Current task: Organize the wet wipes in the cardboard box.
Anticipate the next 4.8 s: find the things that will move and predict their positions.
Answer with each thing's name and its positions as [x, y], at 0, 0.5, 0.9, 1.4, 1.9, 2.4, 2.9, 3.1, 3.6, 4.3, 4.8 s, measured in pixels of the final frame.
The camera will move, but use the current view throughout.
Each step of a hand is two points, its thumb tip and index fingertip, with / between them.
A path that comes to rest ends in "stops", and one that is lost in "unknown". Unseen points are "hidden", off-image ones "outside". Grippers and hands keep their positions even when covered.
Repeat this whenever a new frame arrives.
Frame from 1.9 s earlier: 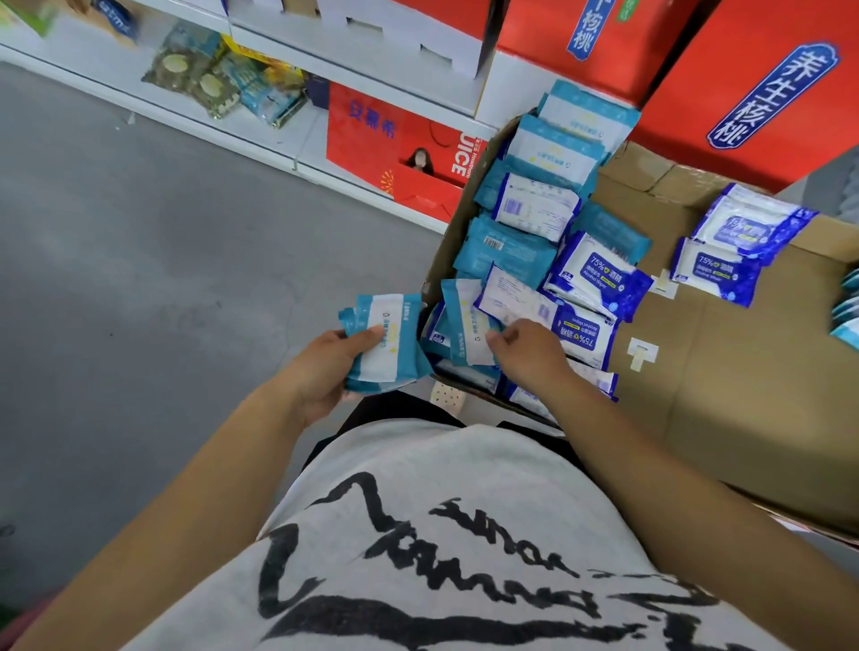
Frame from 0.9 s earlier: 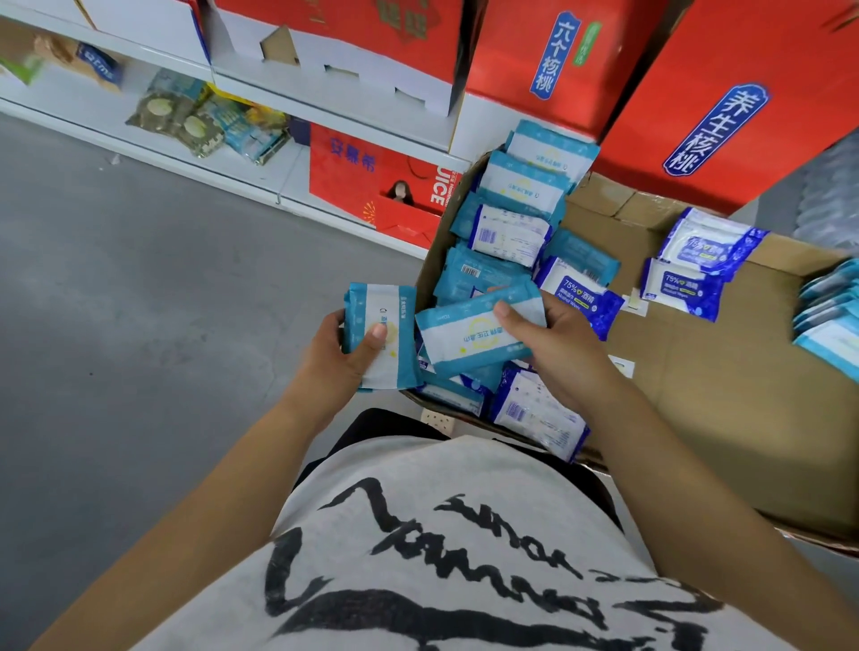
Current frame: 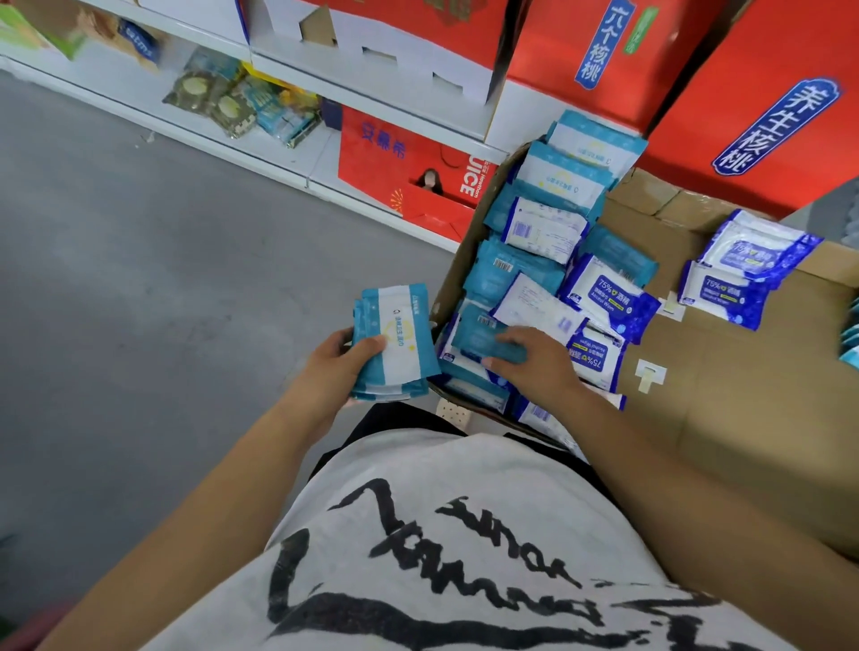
stack of teal wet wipe packs: [381, 349] [385, 360] [409, 333] [425, 314] [426, 311] [409, 291] [420, 308] [417, 307] [413, 310] [389, 354] [408, 343]
teal wet wipe pack: [400, 336] [408, 350] [439, 322] [450, 303] [463, 301] [456, 290] [449, 298] [438, 298] hidden hidden hidden
teal wet wipe pack: [486, 334] [494, 317] [545, 290] [504, 307] [501, 335] [548, 291] [492, 299] [479, 305] [427, 305] [401, 348] [421, 339]
left hand: [381, 341]/[369, 332] [391, 352]/[367, 331] [424, 326]/[394, 306] [460, 320]/[429, 289] [464, 323]/[439, 291] [452, 299]/[424, 286] [466, 307]/[441, 290] [461, 302]/[437, 284] [431, 273]/[409, 266] [401, 340]/[381, 323] [425, 322]/[403, 307]
right hand: [482, 362]/[496, 342] [509, 335]/[510, 326] [583, 297]/[568, 290] [514, 332]/[524, 303] [514, 287]/[522, 269] [568, 289]/[585, 276] [499, 318]/[510, 294] [510, 282]/[505, 283] [510, 252]/[487, 270] [507, 330]/[525, 315] [536, 310]/[537, 306]

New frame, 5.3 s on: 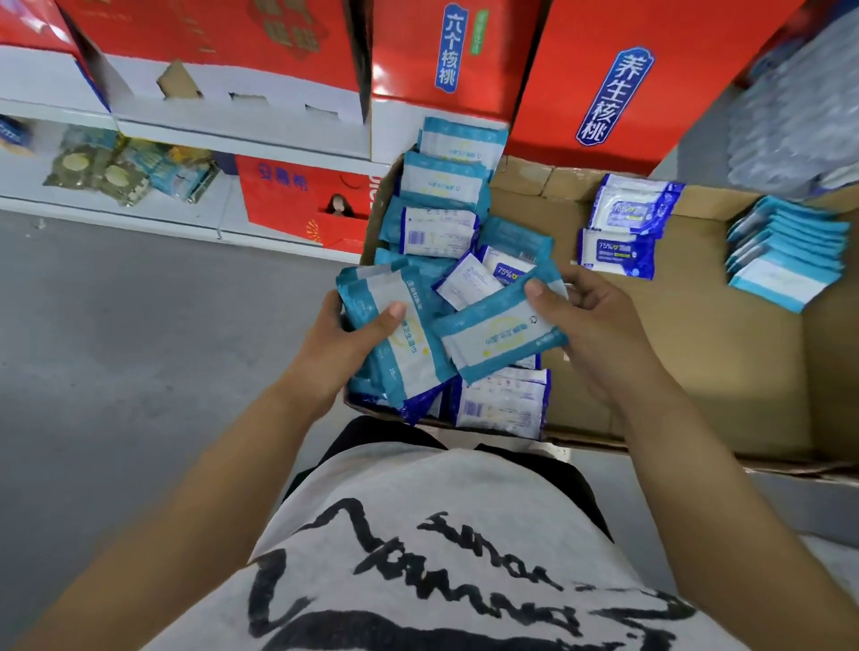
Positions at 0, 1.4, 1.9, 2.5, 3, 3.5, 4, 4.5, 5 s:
stack of teal wet wipe packs: [387, 336] [825, 369] [779, 298] [788, 299] stops
teal wet wipe pack: [502, 326] [840, 368] [775, 319] [786, 323] stops
blue and white alcohol wipe pack: [423, 403] [423, 403] [423, 403] [423, 403] [404, 366] [407, 366] [410, 370] [422, 355] [420, 356]
blue and white alcohol wipe pack: [499, 408] [499, 408] [499, 408] [499, 408] [501, 404] [506, 409] [506, 400] [498, 372] [459, 347]
left hand: [404, 307]/[377, 287] [823, 309]/[766, 325] [650, 386]/[625, 343] [613, 379]/[602, 349] [439, 388]/[408, 361] [420, 392]/[404, 361] [413, 375]/[382, 340] [430, 353]/[424, 341] [451, 329]/[445, 320]
right hand: [533, 288]/[532, 276] [844, 365]/[807, 340] [777, 325]/[781, 262] [710, 378]/[705, 327] [528, 397]/[538, 383] [508, 414]/[528, 393] [519, 394]/[525, 391] [505, 358]/[515, 359] [502, 345]/[502, 333]

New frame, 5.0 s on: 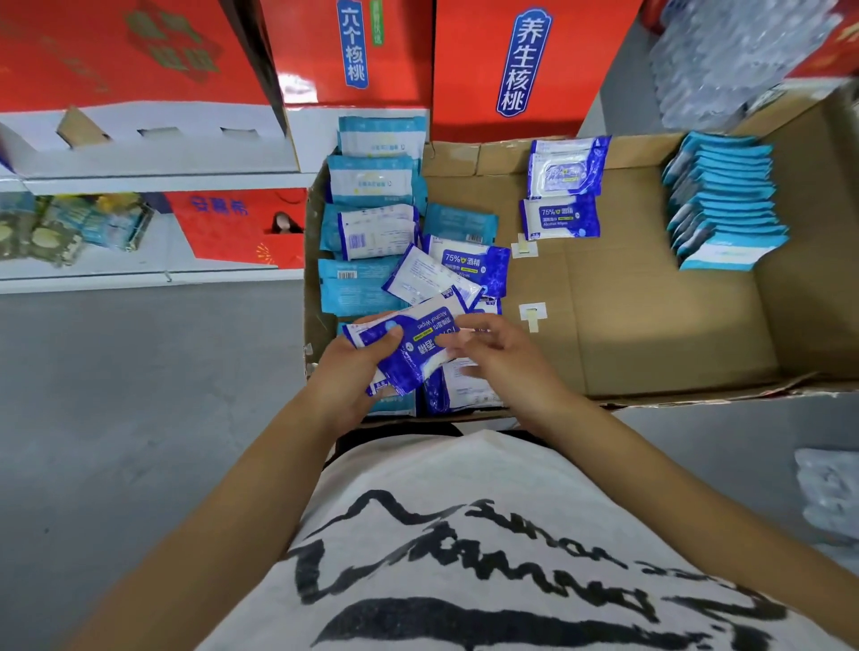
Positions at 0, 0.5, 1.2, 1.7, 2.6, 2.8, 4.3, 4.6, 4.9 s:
blue and white alcohol wipe pack: [376, 360] [394, 352] [367, 351] [355, 347] [307, 361] [296, 372] [319, 377] [320, 373] [339, 344]
blue and white alcohol wipe pack: [413, 342] [458, 364] [431, 333] [390, 366] [347, 363] [339, 374] hidden hidden hidden
blue and white alcohol wipe pack: [466, 384] [466, 384] [466, 384] [477, 378] [438, 383] [443, 383] [369, 379] [369, 377] [382, 350]
blue and white alcohol wipe pack: hidden hidden hidden hidden hidden hidden [463, 383] [458, 383] [496, 364]
left hand: [400, 326]/[394, 319] [421, 329]/[418, 313] [398, 318]/[394, 305] [390, 341]/[381, 333] [336, 343]/[323, 347] [329, 355]/[317, 358] [352, 365]/[337, 368] [355, 363]/[341, 363] [374, 332]/[361, 330]
right hand: [454, 331]/[453, 320] [473, 321]/[470, 302] [468, 335]/[469, 317] [494, 348]/[504, 347] [432, 409]/[446, 381] [457, 375]/[479, 357] [472, 374]/[493, 367] [470, 378]/[480, 370] [511, 352]/[510, 338]

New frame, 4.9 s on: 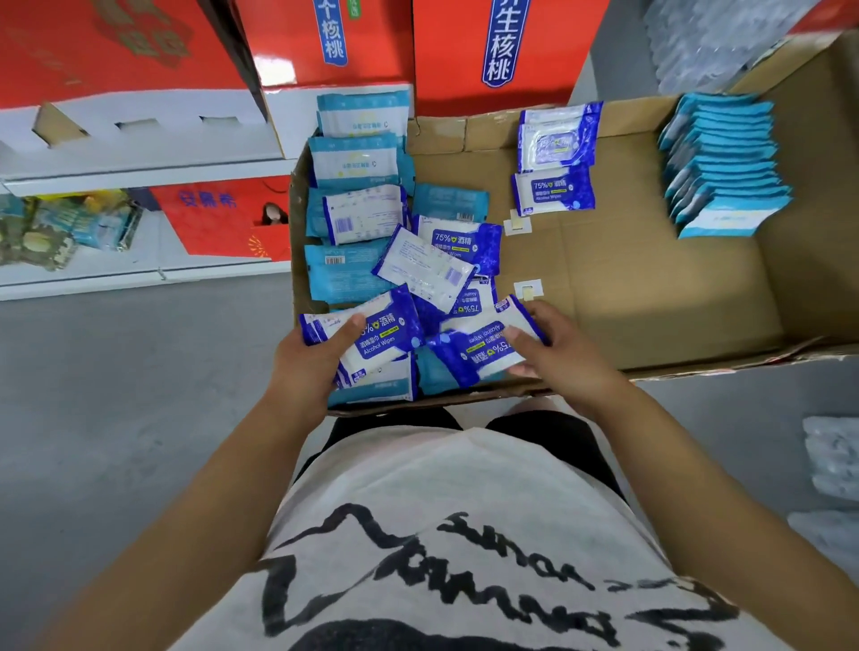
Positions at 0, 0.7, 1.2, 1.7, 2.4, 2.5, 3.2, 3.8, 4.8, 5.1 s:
blue and white alcohol wipe pack: [329, 330] [580, 310] [682, 286] [645, 286] hidden hidden hidden hidden hidden hidden
blue and white alcohol wipe pack: [374, 336] [609, 327] [718, 313] [668, 313] hidden hidden hidden hidden hidden hidden
blue and white alcohol wipe pack: [489, 342] [678, 343] [758, 289] [686, 291] [564, 198] [561, 195] [551, 177] [564, 174] stops
blue and white alcohol wipe pack: [424, 270] [424, 270] [424, 270] [424, 270] [424, 270] [424, 270] [424, 270] [437, 277] [441, 300] [428, 309]
blue and white alcohol wipe pack: [459, 243] [459, 243] [459, 243] [459, 243] [459, 243] [459, 243] [459, 243] [457, 246] [563, 331] [553, 313]
left hand: [363, 316]/[351, 315] [630, 304]/[602, 293] [728, 270]/[702, 281] [708, 272]/[654, 269] [495, 231]/[471, 217] [477, 240]/[461, 217] [433, 248]/[414, 229] [406, 271]/[384, 274] [428, 301]/[420, 313] [410, 309]/[410, 310]
right hand: [505, 329]/[504, 316] [732, 270]/[709, 279] [797, 285]/[795, 265] [716, 277]/[698, 257] [566, 213]/[569, 181] [562, 210]/[560, 166] [562, 188]/[560, 125] [470, 258]/[482, 235] [569, 335]/[581, 341] [559, 315]/[560, 323]

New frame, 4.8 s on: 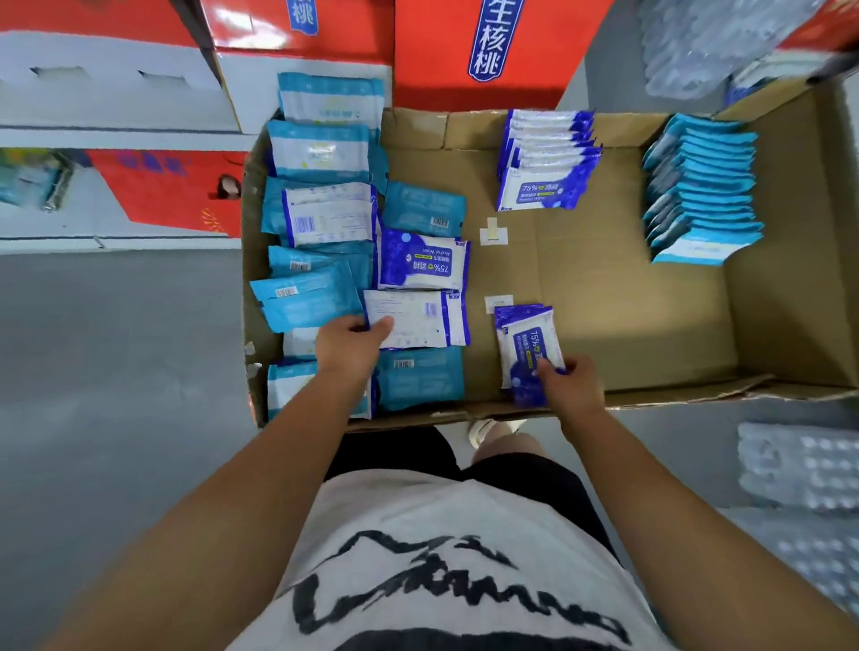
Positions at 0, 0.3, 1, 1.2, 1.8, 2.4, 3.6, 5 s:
blue and white alcohol wipe pack: [407, 318] [392, 334] [385, 347] [403, 334] [455, 381] [417, 374] [373, 385] [303, 340]
blue and white alcohol wipe pack: [530, 354] [522, 343] [497, 322] [490, 331] [472, 363] [448, 390] [385, 374] [320, 327]
blue and white alcohol wipe pack: hidden hidden [544, 439] [544, 439] [589, 376] [560, 345] [437, 404] [338, 339]
blue and white alcohol wipe pack: [423, 262] [423, 262] [423, 262] [423, 262] [423, 262] [423, 262] [423, 262] [394, 381]
left hand: [393, 318]/[384, 331] [372, 332]/[372, 330] [380, 336]/[377, 326] [397, 342]/[372, 318] [466, 349]/[454, 344] [438, 379]/[419, 364] [418, 363]/[407, 340] [350, 335]/[330, 317]
right hand: [536, 360]/[547, 365] [527, 345]/[528, 353] [509, 329]/[505, 321] [501, 336]/[497, 329] [534, 333]/[529, 345] [517, 360]/[527, 360] [420, 329]/[437, 319] [412, 368]/[407, 323]

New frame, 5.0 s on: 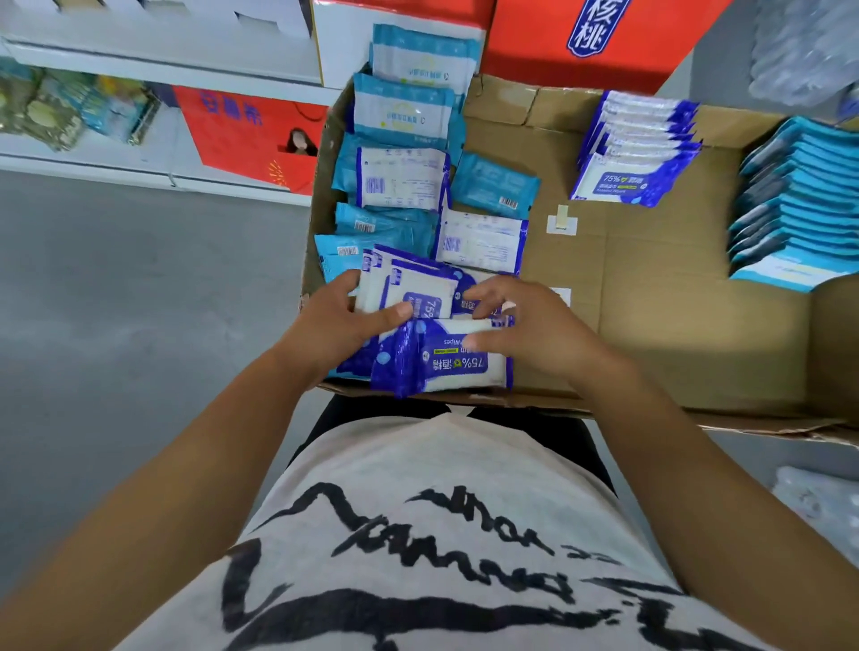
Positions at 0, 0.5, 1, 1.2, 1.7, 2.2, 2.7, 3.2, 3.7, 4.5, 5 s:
blue and white alcohol wipe pack: [366, 298] [377, 310] [349, 320] [326, 326] [326, 301] [449, 309] hidden hidden hidden hidden hidden
blue and white alcohol wipe pack: [383, 289] [391, 310] [361, 331] [339, 334] [339, 312] [460, 324] hidden hidden hidden hidden hidden
blue and white alcohol wipe pack: [416, 298] [413, 339] [378, 348] [356, 350] [358, 322] [537, 346] hidden hidden hidden hidden hidden
blue and white alcohol wipe pack: [444, 354] [438, 361] [421, 343] [400, 346] [398, 319] [503, 333] hidden hidden hidden hidden hidden
blue and white alcohol wipe pack: [472, 289] [476, 295] [479, 301] [476, 299] [519, 295] [552, 332] [629, 331] [626, 234] [622, 207] [627, 224] [627, 224]
blue and white alcohol wipe pack: hidden hidden hidden hidden [453, 293] [453, 293] [453, 293] [453, 293] [479, 298] [479, 298] [434, 299]
blue and white alcohol wipe pack: [481, 242] [481, 242] [481, 242] [481, 242] [481, 242] [481, 242] [481, 242] [481, 242] [481, 242] [484, 239] [541, 255]
left hand: [410, 301]/[390, 280] [417, 334]/[399, 305] [387, 319]/[370, 307] [367, 324]/[350, 314] [371, 297]/[351, 284] [497, 310]/[479, 293] [598, 296]/[590, 299] [538, 267]/[515, 270] [463, 304]/[437, 275] [465, 290]/[449, 285] [431, 303]/[433, 286]
right hand: [465, 344]/[466, 299] [439, 353]/[445, 294] [505, 288]/[518, 298] [495, 307]/[509, 315] [550, 283]/[554, 275] [560, 270]/[558, 281] [631, 283]/[607, 295] [619, 241]/[629, 193] [605, 237]/[614, 162] [503, 249]/[518, 247] [557, 258]/[563, 259]

